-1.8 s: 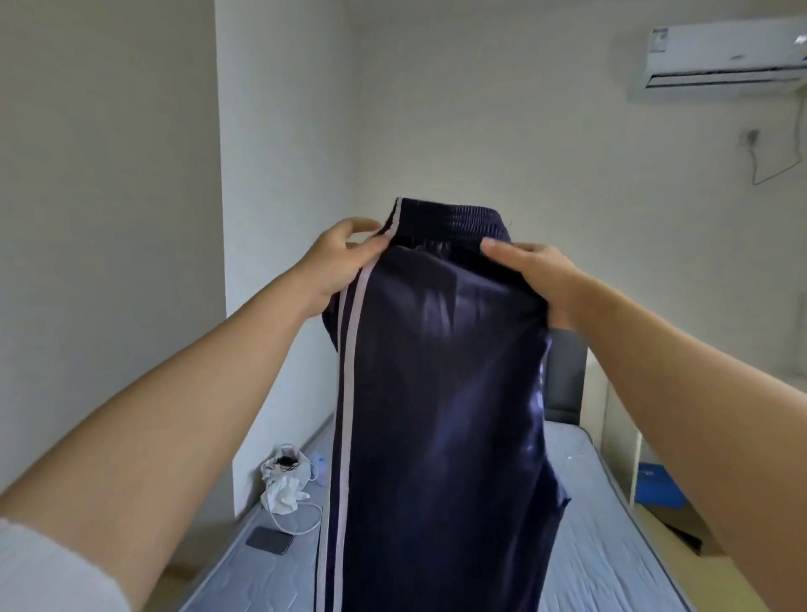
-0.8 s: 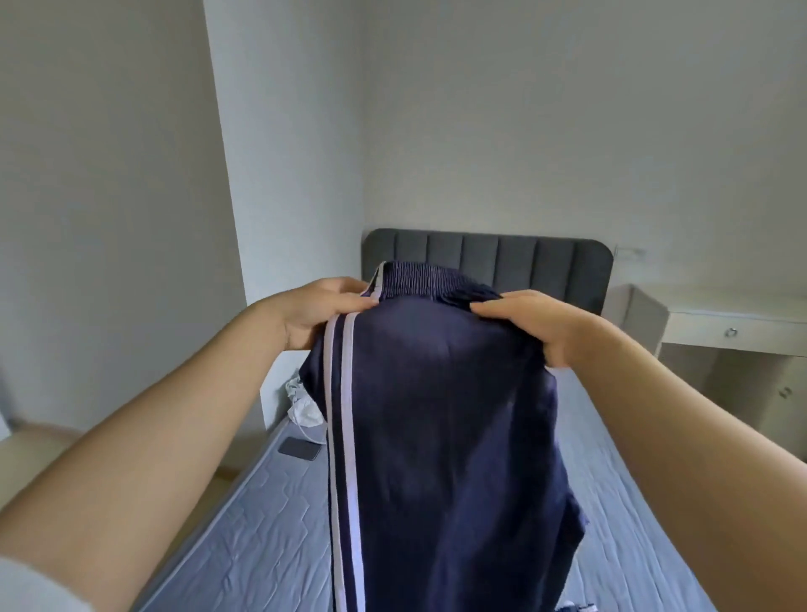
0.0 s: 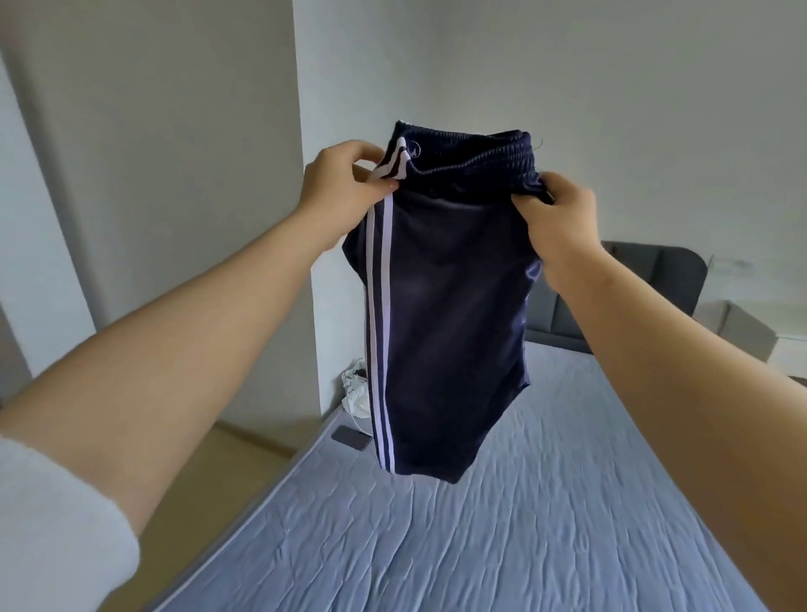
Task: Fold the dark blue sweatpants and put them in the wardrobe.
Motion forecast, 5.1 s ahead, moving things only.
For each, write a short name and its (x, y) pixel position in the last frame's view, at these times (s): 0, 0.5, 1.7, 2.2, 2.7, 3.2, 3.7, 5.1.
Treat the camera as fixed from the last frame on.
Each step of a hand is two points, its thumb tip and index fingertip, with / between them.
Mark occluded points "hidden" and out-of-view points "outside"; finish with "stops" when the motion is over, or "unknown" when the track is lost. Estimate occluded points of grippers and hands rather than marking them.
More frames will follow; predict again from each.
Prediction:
navy sweatpants with double white stripes: (448, 309) outside outside outside outside outside outside outside
left hand: (398, 174)/(391, 157) (392, 568)/(381, 541) outside outside outside outside outside outside
right hand: (515, 192)/(504, 180) (511, 604)/(502, 582) outside outside outside outside outside outside

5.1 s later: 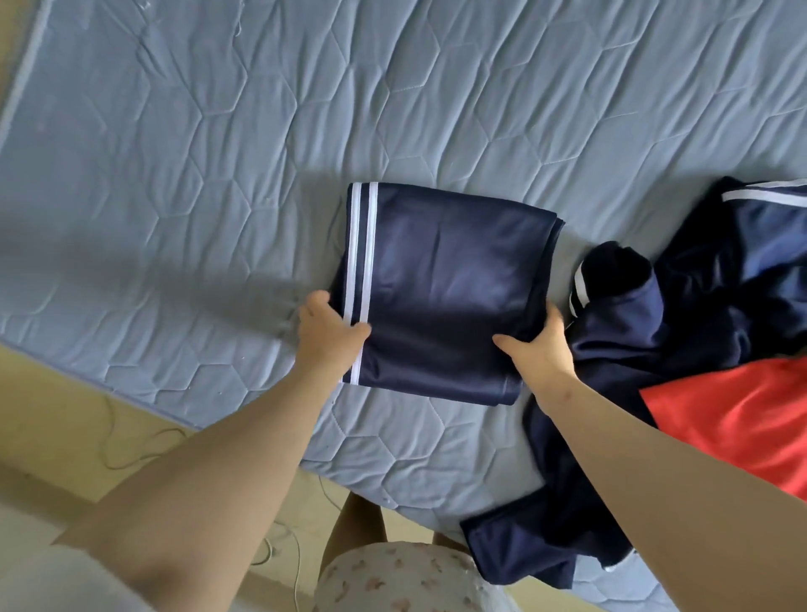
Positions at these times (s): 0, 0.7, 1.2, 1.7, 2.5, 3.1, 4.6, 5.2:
navy sweatpants with double white stripes: (444, 293) (428, 321) (272, 304) hidden hidden hidden hidden hidden
left hand: (361, 324)/(331, 301) (365, 295)/(368, 296) outside/(71, 271) unknown
right hand: (492, 331)/(529, 299) (470, 310)/(475, 321) (363, 237)/(395, 249) unknown

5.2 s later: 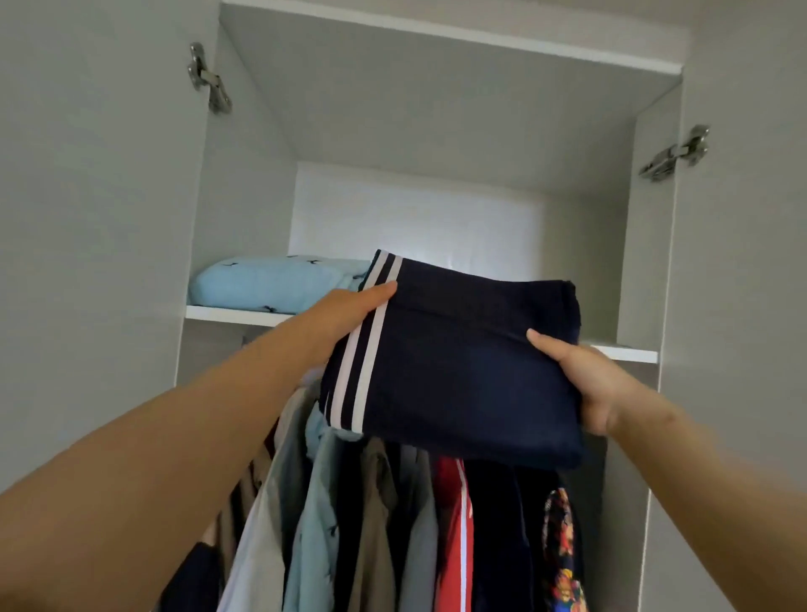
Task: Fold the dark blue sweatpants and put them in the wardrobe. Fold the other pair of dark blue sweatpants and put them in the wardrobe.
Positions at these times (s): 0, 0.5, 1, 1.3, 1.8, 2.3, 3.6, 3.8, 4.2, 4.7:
navy sweatpants with double white stripes: (460, 363) (441, 285) (443, 326) (441, 322) (428, 314) (415, 310) (423, 318) hidden hidden hidden
left hand: (398, 282)/(396, 309) (395, 245)/(390, 264) (397, 302)/(378, 300) (415, 281)/(400, 275) (419, 301)/(405, 316) (393, 301)/(387, 313) (382, 516)/(393, 514) outside outside outside
right hand: (519, 332)/(511, 340) (476, 270)/(480, 270) (472, 309)/(480, 319) (469, 314)/(470, 319) (440, 297)/(438, 308) (420, 314)/(415, 313) (436, 524)/(429, 515) outside outside unknown

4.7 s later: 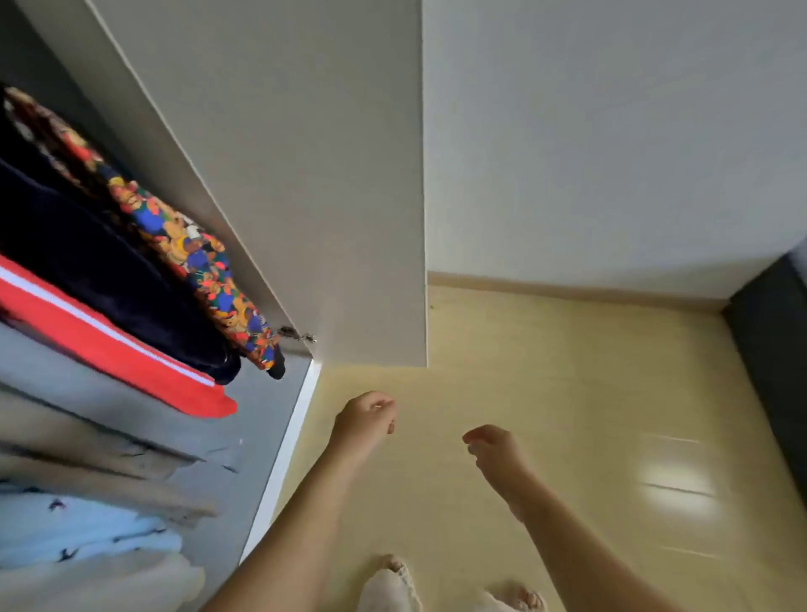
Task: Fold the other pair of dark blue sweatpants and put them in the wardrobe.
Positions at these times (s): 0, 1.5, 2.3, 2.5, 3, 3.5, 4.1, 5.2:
left hand: (392, 402)/(402, 408) outside unknown
right hand: (474, 445)/(457, 440) outside unknown

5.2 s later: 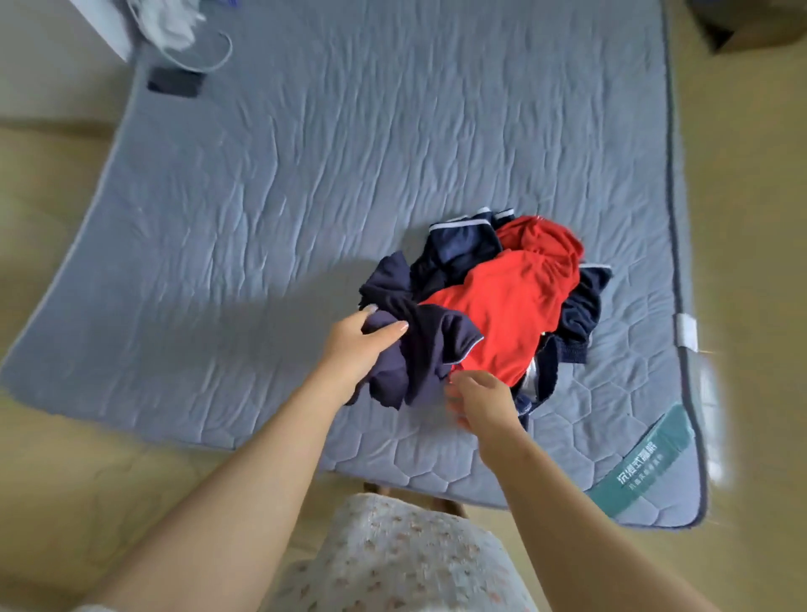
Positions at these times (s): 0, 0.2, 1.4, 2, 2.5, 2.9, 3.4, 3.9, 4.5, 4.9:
navy sweatpants with thin white piping: (410, 343) (426, 331) (427, 151) (439, 235) (401, 261) (424, 293) (404, 301) (422, 308) (368, 290) (279, 43)
left hand: (404, 322)/(398, 318) (406, 294)/(402, 297) outside (403, 137)/(397, 144) outside (412, 178)/(418, 151) (308, 93)/(335, 116) (394, 218)/(401, 138) (319, 78)/(313, 82) unknown
right hand: (458, 386)/(454, 384) (465, 364)/(453, 344) (482, 220)/(462, 222) outside (424, 220)/(419, 223) outside (394, 193)/(402, 190) (471, 89)/(467, 105) (399, 122)/outside unknown

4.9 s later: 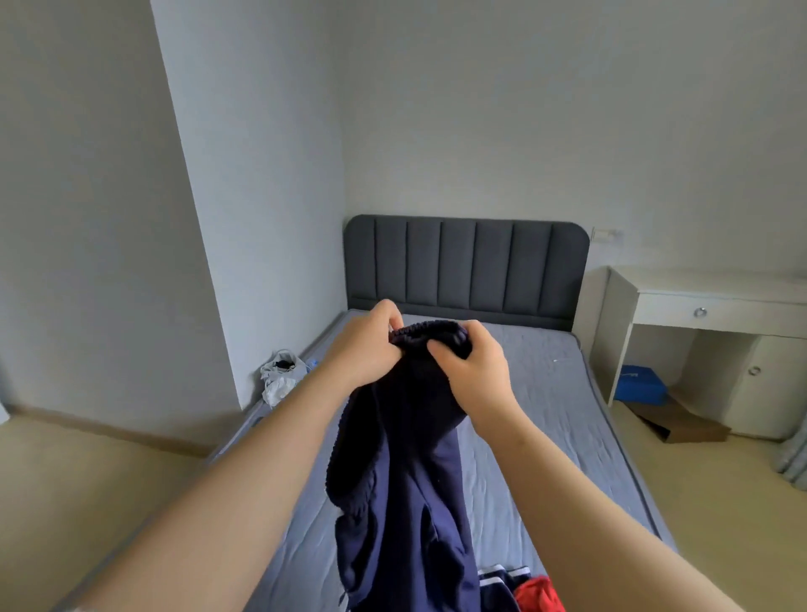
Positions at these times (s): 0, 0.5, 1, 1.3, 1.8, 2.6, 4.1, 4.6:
navy sweatpants with thin white piping: (406, 473) (413, 312) (387, 300) (376, 310) (368, 305) (407, 388) (398, 398) (386, 395)
left hand: (399, 341)/(400, 331) (380, 203)/(376, 195) (393, 138)/(375, 154) (395, 178)/(378, 154) (316, 179)/(333, 166) (372, 284)/(368, 296) (414, 269)/(418, 280) (358, 283)/(392, 251)
right hand: (430, 337)/(441, 341) (459, 107)/(454, 103) (443, 136)/(437, 143) (449, 168)/(459, 176) (434, 156)/(448, 152) (429, 281)/(436, 290) (429, 284)/(415, 288) (408, 290)/(428, 252)

